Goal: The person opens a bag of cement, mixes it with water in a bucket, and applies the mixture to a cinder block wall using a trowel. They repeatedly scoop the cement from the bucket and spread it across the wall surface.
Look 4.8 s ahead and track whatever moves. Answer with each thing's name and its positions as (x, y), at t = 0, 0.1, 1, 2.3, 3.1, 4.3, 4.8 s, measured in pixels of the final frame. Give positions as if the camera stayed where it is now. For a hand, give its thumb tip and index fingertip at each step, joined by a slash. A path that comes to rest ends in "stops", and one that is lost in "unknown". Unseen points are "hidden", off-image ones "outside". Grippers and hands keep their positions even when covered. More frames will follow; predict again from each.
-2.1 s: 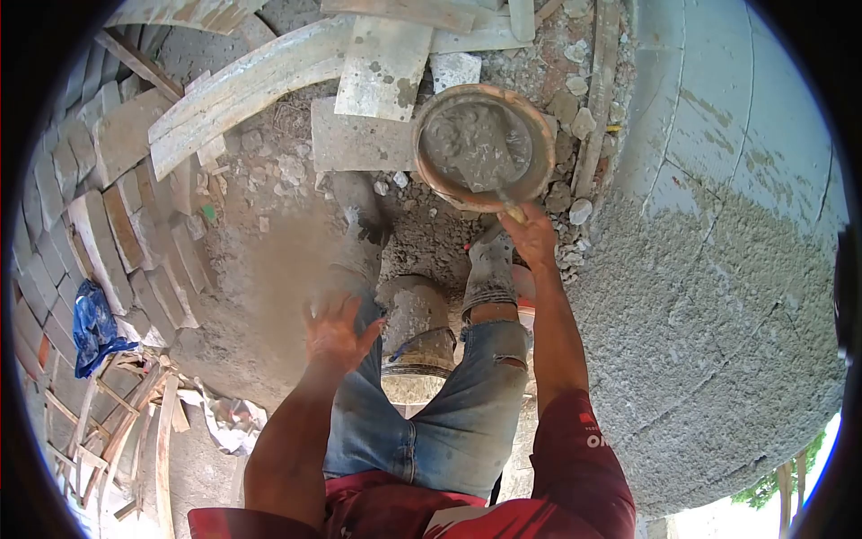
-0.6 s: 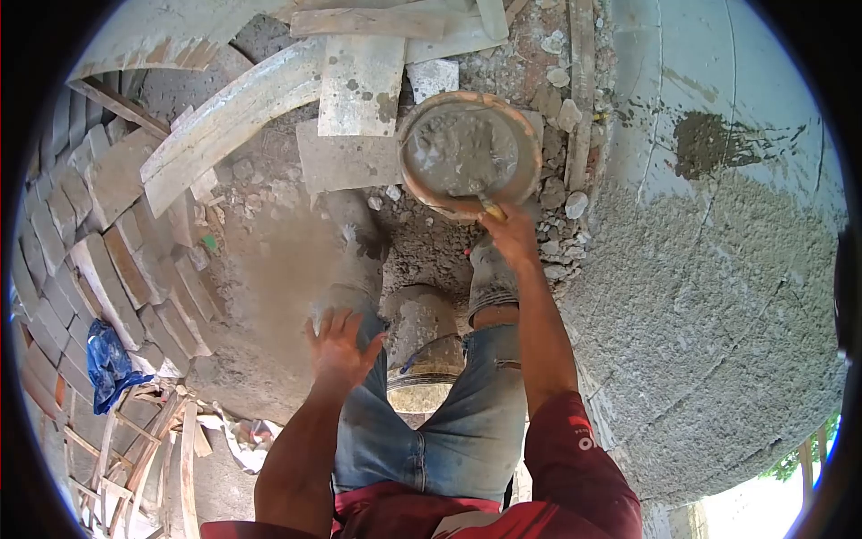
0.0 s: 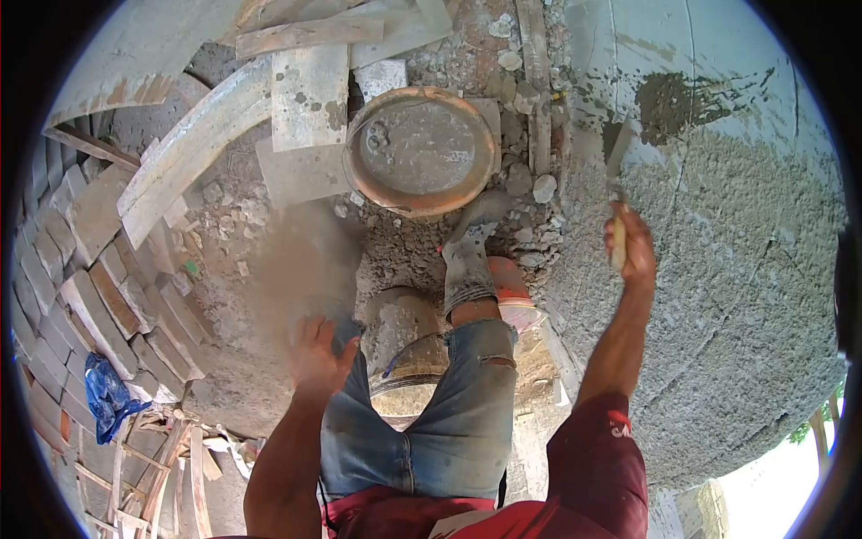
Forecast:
wooden-handled trowel: (618, 168) (636, 171) (440, 181) (424, 196) (518, 151) (526, 161) (435, 186)
right hand: (620, 208)/(611, 204) (638, 231)/(633, 224) (466, 236)/(468, 218) (460, 248)/(465, 225) (555, 206)/(565, 188) (550, 233)/(567, 218) (458, 231)/(466, 211)

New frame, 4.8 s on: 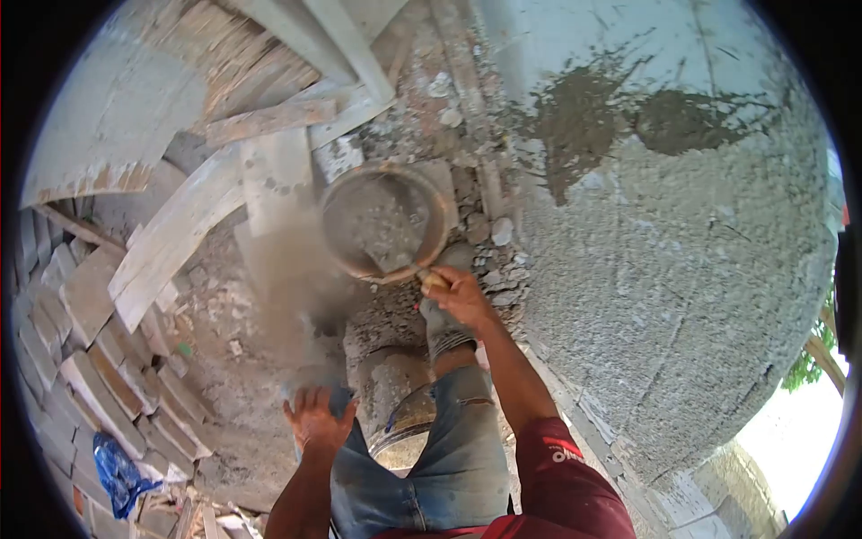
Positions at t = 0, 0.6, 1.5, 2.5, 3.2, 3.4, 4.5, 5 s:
wooden-handled trowel: (401, 252) (740, 173) (408, 246) hidden (425, 236) (535, 118) (395, 249) (676, 33)
left hand: (355, 406)/(330, 390) (355, 402)/(329, 386) (364, 408)/(334, 394) (369, 411)/(334, 395) (374, 392)/(341, 379) (374, 391)/(340, 379) (365, 394)/(331, 383) (365, 393)/(333, 382)
right hand: (428, 289)/(432, 270) (736, 269)/(728, 251) (451, 279)/(448, 258) (432, 238)/(426, 225) (475, 262)/(468, 245) (554, 149)/(550, 150) (437, 281)/(437, 258) (695, 100)/(685, 95)

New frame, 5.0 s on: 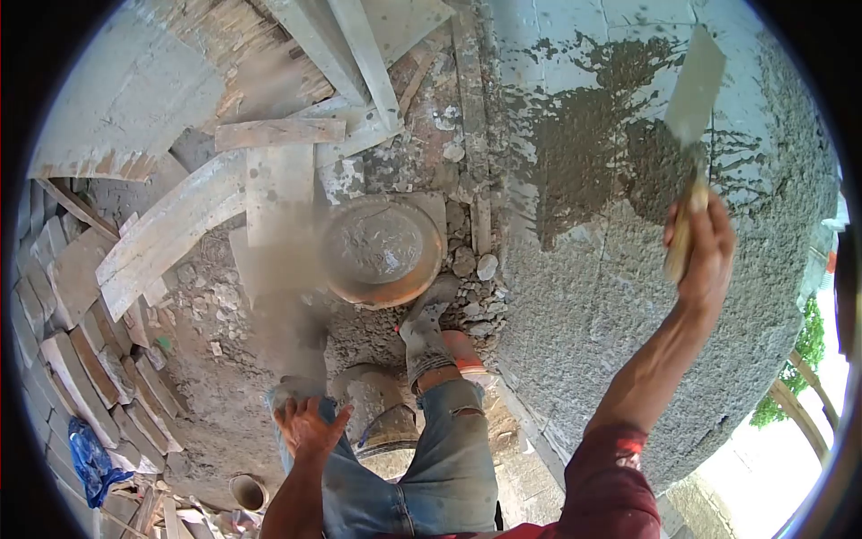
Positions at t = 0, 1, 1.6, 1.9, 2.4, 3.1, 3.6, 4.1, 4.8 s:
wooden-handled trowel: (690, 128) (390, 286) (533, 210) (425, 261) (372, 278) (458, 270) (430, 257) (384, 262) (402, 304)
right hand: (691, 196)/(683, 185) (432, 324)/(430, 300) (543, 273)/(543, 265) (432, 307)/(443, 296) (392, 317)/(399, 299) (480, 312)/(484, 291) (447, 299)/(452, 288) (401, 293)/(408, 274) (434, 358)/(441, 331)

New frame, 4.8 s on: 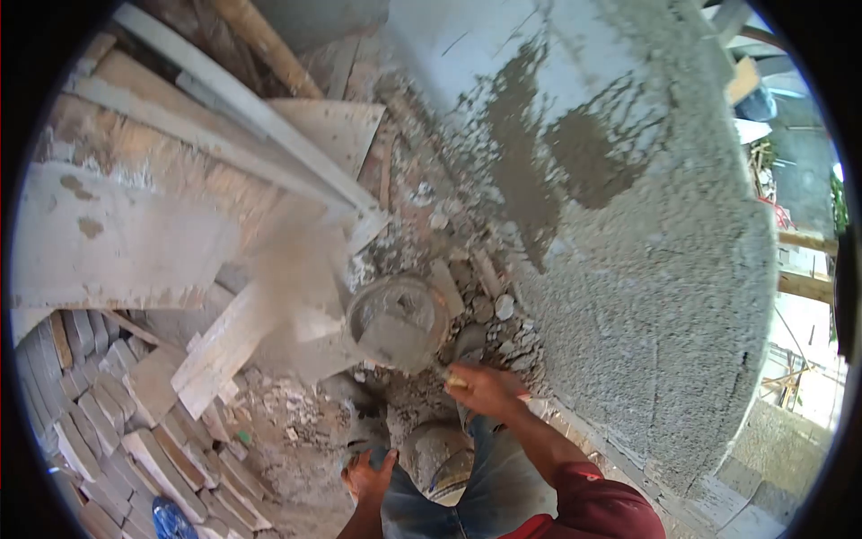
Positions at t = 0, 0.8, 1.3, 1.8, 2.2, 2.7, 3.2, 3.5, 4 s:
wooden-handled trowel: (415, 356) hidden (590, 432) (575, 401) (509, 387) (538, 394) (493, 356) (434, 363) (267, 469)
round mortar bucket: (397, 322) (397, 322) (397, 322) (397, 322) (397, 322) (404, 311) (389, 318) (342, 388) (219, 526)
left hand: (394, 456)/(371, 453) (321, 502)/(310, 499) (230, 472)/(231, 466) (302, 489)/(300, 492) (387, 389)/(366, 392) (376, 332)/(372, 333) (373, 341)/(368, 337) (326, 414)/(319, 409) (223, 535)/(208, 521)

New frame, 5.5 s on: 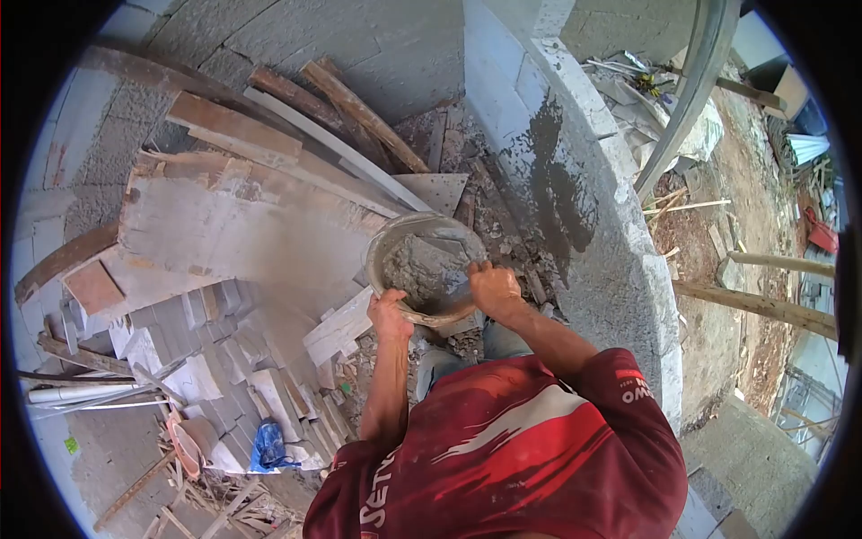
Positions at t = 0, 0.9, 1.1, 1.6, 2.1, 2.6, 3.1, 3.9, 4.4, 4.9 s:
wooden-handled trowel: (451, 268) (518, 152) (496, 187) (455, 251) (448, 280) (518, 119) (468, 237) (412, 305) (434, 201) (430, 187)
round mortar bucket: (427, 268) (406, 306) (416, 291) (422, 265) (410, 288) (402, 299) (408, 279) (384, 303) (359, 348) (388, 297)
left hand: (400, 291)/(392, 282) (391, 346)/(384, 335) (397, 322)/(394, 314) (397, 299)/(390, 288) (388, 319)/(380, 310) (386, 335)/(379, 325) (390, 311)/(378, 300) (369, 334)/(361, 330) (356, 381)/(349, 379) (372, 327)/(363, 322)
right hand: (482, 283)/(478, 272) (534, 183)/(534, 178) (531, 217)/(530, 205) (494, 271)/(490, 255) (488, 293)/(482, 282) (527, 149)/(524, 147) (515, 247)/(508, 235) (454, 321)/(446, 304) (471, 195)/(467, 193) (494, 191)/(488, 171)

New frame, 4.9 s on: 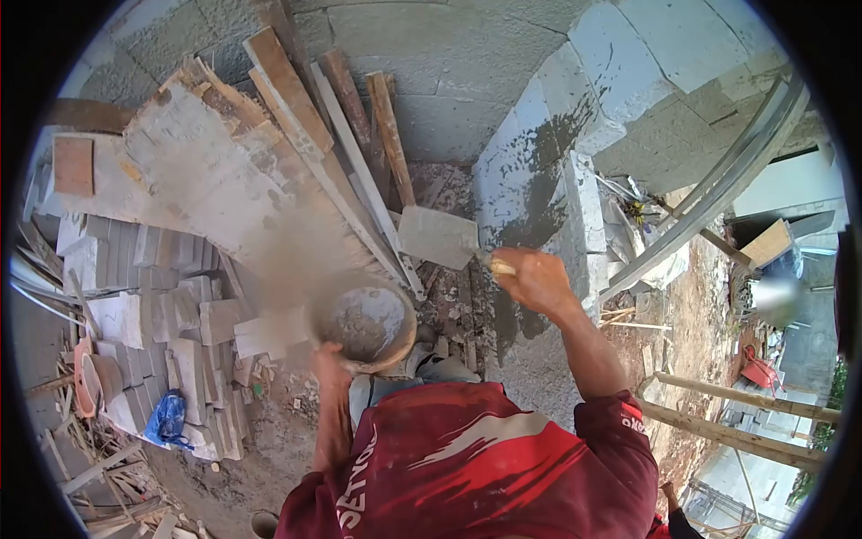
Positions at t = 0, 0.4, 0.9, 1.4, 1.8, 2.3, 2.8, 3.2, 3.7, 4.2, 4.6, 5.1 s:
wooden-handled trowel: (455, 245) (406, 301) (477, 213) (499, 202) (404, 307) (451, 241) (606, 104) (395, 308) (408, 297) (605, 80) (419, 297) (400, 356)
round mortar bucket: (364, 322) (382, 296) (323, 338) (339, 325) (386, 302) (354, 327) (351, 324) (376, 308) (331, 349) (334, 356) (387, 321) (367, 355)
left hand: (336, 344)/(327, 337) (348, 321)/(340, 308) (302, 366)/(300, 364) (315, 356)/(313, 344) (352, 324)/(342, 315) (329, 354)/(322, 349) (328, 351)/(323, 346) (347, 332)/(336, 320) (307, 376)/(302, 369) (312, 387)/(306, 382) (353, 346)/(345, 332) (337, 382)/(324, 375)
right hand: (507, 270)/(506, 252) (440, 317)/(439, 310) (509, 227)/(502, 229) (548, 250)/(547, 235) (441, 323)/(440, 315) (496, 244)/(489, 244) (640, 185)/(641, 161) (434, 320)/(433, 308) (431, 315)/(427, 312) (610, 144)/(606, 136) (451, 320)/(450, 307) (438, 368)/(432, 355)

